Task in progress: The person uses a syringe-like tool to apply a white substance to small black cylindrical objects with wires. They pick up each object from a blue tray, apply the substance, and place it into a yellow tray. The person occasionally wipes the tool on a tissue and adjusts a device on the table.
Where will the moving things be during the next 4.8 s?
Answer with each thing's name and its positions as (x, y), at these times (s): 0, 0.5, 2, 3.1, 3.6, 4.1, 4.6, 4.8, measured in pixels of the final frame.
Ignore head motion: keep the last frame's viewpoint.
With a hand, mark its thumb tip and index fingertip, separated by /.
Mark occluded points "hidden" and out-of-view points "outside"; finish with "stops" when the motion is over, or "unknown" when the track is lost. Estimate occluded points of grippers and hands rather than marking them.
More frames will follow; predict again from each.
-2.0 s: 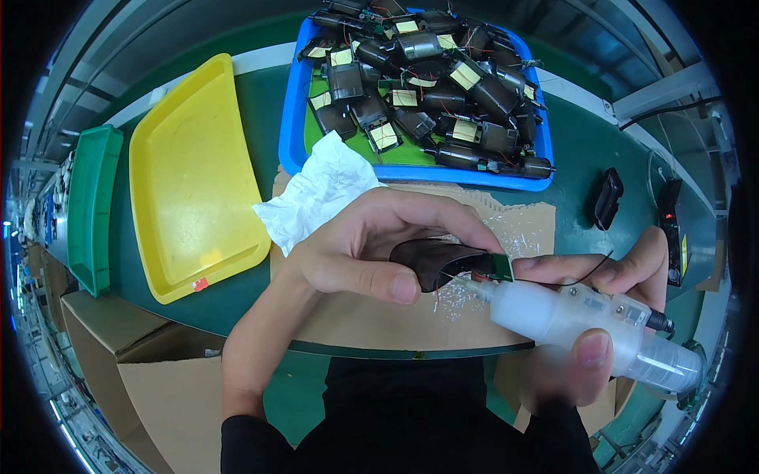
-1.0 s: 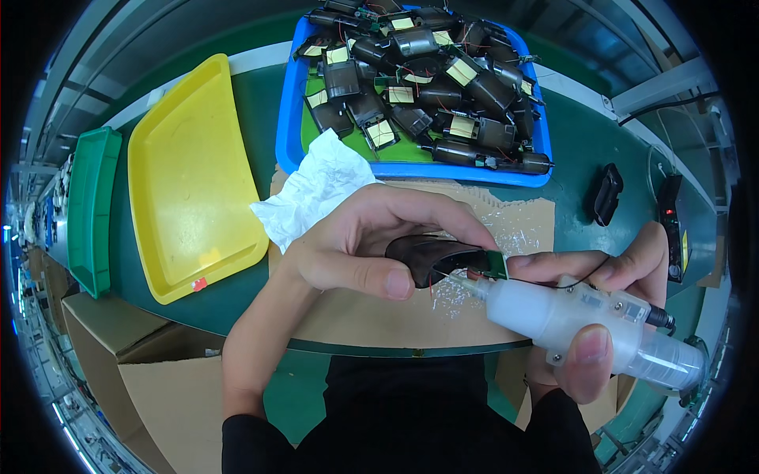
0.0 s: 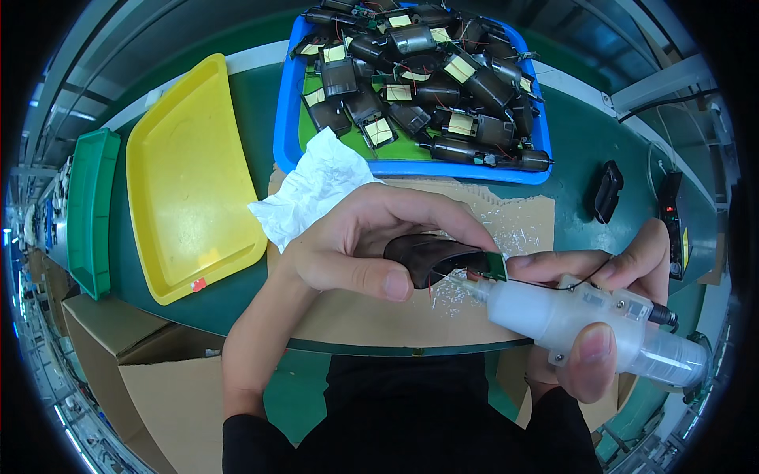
white glue syringe dispenser: (588, 322) (588, 323) (580, 257) (587, 349) (570, 358) (564, 366) stops
black cylindrical part with wires: (433, 256) (431, 256) (163, 127) stops
black cylindrical part with wires: (325, 111) (325, 111) (289, 98) (433, 258) (430, 260) (427, 266) stops
left hand: (395, 303)/(478, 244) (393, 302)/(478, 244) (297, 111)/(272, 85) (421, 322)/(470, 218) (420, 329)/(465, 223) (410, 333)/(471, 241) (411, 338)/(464, 237) (413, 338)/(460, 237)
right hand: (597, 320)/(614, 266) (611, 323)/(614, 266) (594, 236)/(563, 241) (566, 364)/(582, 276) (519, 379)/(565, 286) (498, 376)/(554, 299) (526, 368)/(549, 287) (543, 343)/(524, 277)

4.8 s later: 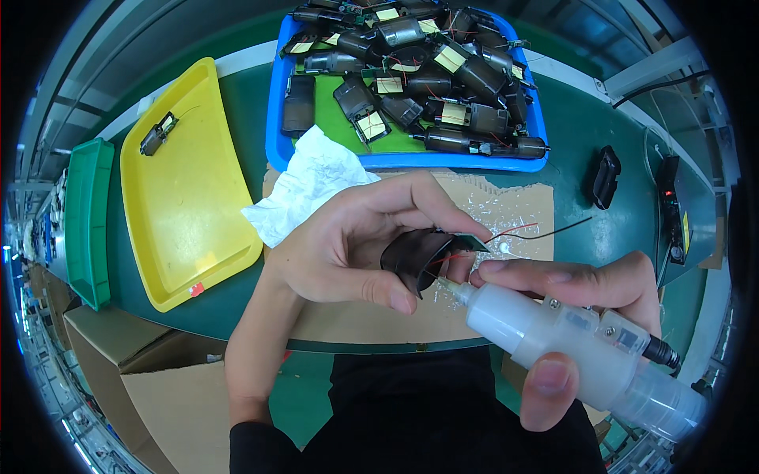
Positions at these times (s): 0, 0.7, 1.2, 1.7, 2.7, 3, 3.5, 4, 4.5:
white glue syringe dispenser: (574, 353) (577, 352) (578, 354) (579, 353) (581, 313) (579, 283) (628, 328) (595, 362) (589, 362)
black cylindrical part with wires: (423, 256) (423, 259) (424, 261) (423, 261) (142, 175) stops
black cylindrical part with wires: (299, 105) (299, 105) (299, 105) (299, 105) (275, 68) (271, 62) (438, 198) (458, 261) (456, 267)
left hand: (415, 332)/(459, 225) (414, 337)/(462, 231) (412, 337)/(462, 237) (412, 339)/(465, 238) (325, 103)/(301, 92) (294, 69)/(291, 58) (424, 149)/(497, 159) (427, 298)/(483, 228) (427, 315)/(491, 235)
right hand: (551, 331)/(528, 264) (523, 368)/(545, 283) (518, 376)/(573, 279) (529, 375)/(580, 280) (529, 290)/(546, 250) (519, 258)/(533, 235) (615, 312)/(620, 257) (556, 379)/(596, 281) (511, 390)/(571, 287)

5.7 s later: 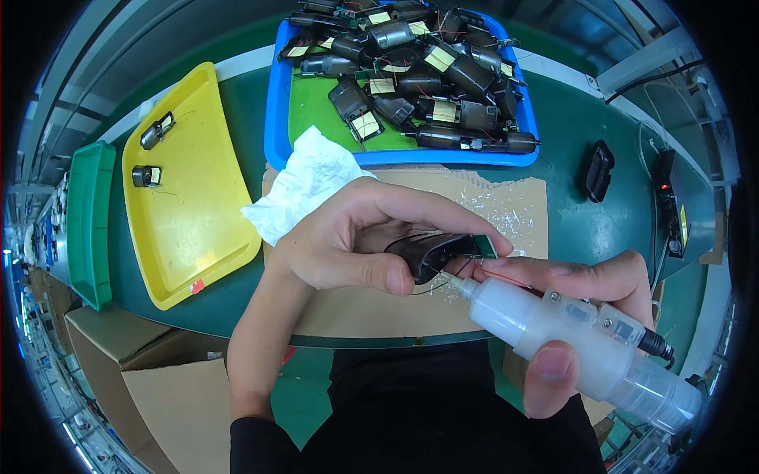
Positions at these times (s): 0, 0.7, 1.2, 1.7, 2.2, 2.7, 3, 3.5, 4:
white glue syringe dispenser: (576, 347) (578, 355) (577, 356) (581, 361) (600, 360) (603, 345) (611, 336) (618, 334) (605, 334)
black cylindrical part with wires: (432, 254) (429, 258) (427, 260) (431, 263) (242, 151) (160, 144) stops
black cylindrical part with wires: (355, 110) (355, 110) (355, 110) (355, 110) (355, 110) (358, 113) (295, 76) (416, 148) (454, 221)
left hand: (403, 309)/(478, 236) (406, 312)/(480, 237) (401, 319)/(478, 243) (403, 323)/(479, 246) (269, 171)/(280, 110) (334, 113)/(357, 90) (322, 107)/(298, 69) (423, 133)/(440, 110) (440, 256)/(480, 183)
right hand: (515, 365)/(531, 279) (507, 377)/(561, 282) (542, 364)/(579, 281) (545, 372)/(582, 284) (610, 399)/(615, 294) (598, 349)/(593, 274) (599, 334)/(598, 270) (627, 341)/(615, 254) (611, 342)/(598, 257)

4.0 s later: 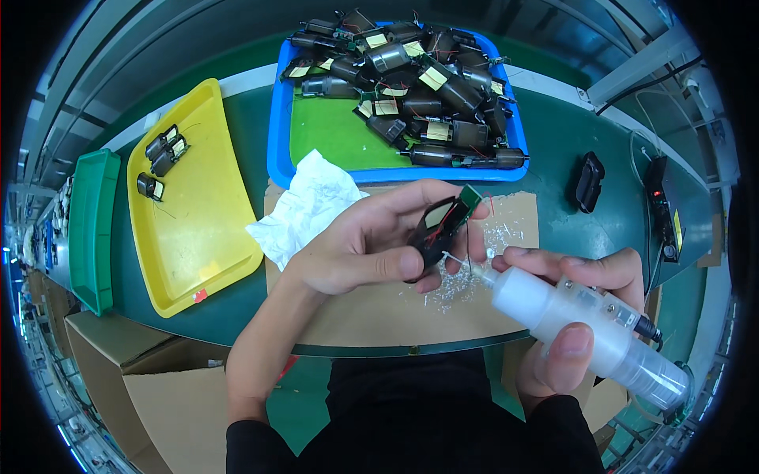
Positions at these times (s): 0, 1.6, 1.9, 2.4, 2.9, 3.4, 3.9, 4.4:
white glue syringe dispenser: (584, 332) (562, 353) (563, 356) (565, 359) (564, 360) (562, 360) (578, 356) (578, 347)
black cylindrical part with wires: (439, 233) (428, 268) (425, 270) (426, 272) (426, 274) (424, 276) (258, 173) (171, 191)
left hand: (427, 264)/(467, 198) (412, 331)/(459, 238) (407, 335)/(459, 243) (406, 337)/(460, 250) (405, 341)/(463, 252) (402, 343)/(460, 254) (280, 202)/(284, 141) (325, 101)/(336, 75)
right hand: (584, 336)/(577, 262) (501, 367)/(550, 288) (501, 373)/(549, 293) (493, 383)/(541, 301) (511, 375)/(556, 295) (526, 369)/(563, 294) (555, 368)/(570, 302) (537, 347)/(557, 292)

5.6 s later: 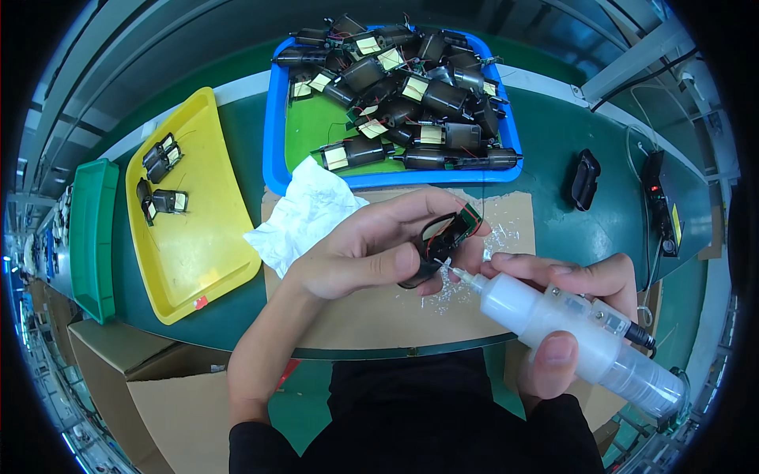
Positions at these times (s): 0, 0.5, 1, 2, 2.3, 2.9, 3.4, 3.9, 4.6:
white glue syringe dispenser: (575, 338) (565, 363) (558, 367) (552, 371) (553, 374) (554, 375) (554, 378) (556, 377) (568, 342)
black cylindrical part with wires: (439, 245) (431, 275) (427, 279) (423, 284) (421, 287) (419, 290) (419, 292) (421, 292) (174, 184)
left hand: (415, 254)/(467, 222) (409, 324)/(464, 250) (407, 339)/(458, 257) (404, 348)/(456, 265) (401, 352)/(457, 271) (398, 354)/(458, 279) (393, 360)/(458, 281) (396, 359)/(460, 281) (262, 158)/(258, 128)
right hand: (566, 344)/(571, 273) (507, 372)/(556, 301) (493, 377)/(542, 306) (488, 379)/(538, 312) (489, 386)/(537, 313) (492, 384)/(540, 316) (489, 391)/(541, 322) (494, 394)/(547, 320) (546, 341)/(553, 282)

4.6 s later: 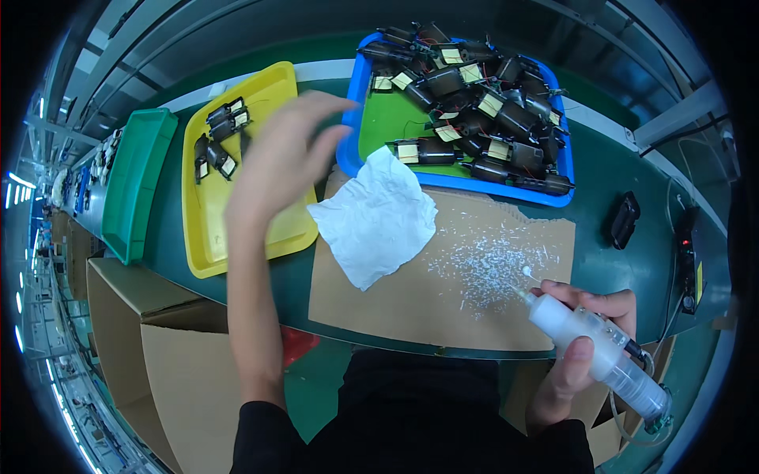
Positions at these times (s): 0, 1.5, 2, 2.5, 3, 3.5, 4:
white glue syringe dispenser: (595, 352) (573, 232) (578, 241) (559, 225) (570, 227) (596, 237) (609, 272)
black cylindrical part with wires: hidden hidden hidden (377, 74) (434, 147) (456, 173) (472, 200)
left hand: (348, 136)/(348, 107) (333, 82)/(322, 73) (325, 56)/(322, 9) (351, 85)/(359, 60) (400, 111)/(455, 119) (461, 156)/(481, 142) (460, 157)/(511, 180)
right hand: (580, 343)/(589, 299) (530, 205)/(539, 190) (535, 211)/(547, 195) (512, 210)/(527, 203) (523, 209)/(533, 200) (557, 207)/(567, 193) (586, 242)/(585, 213)

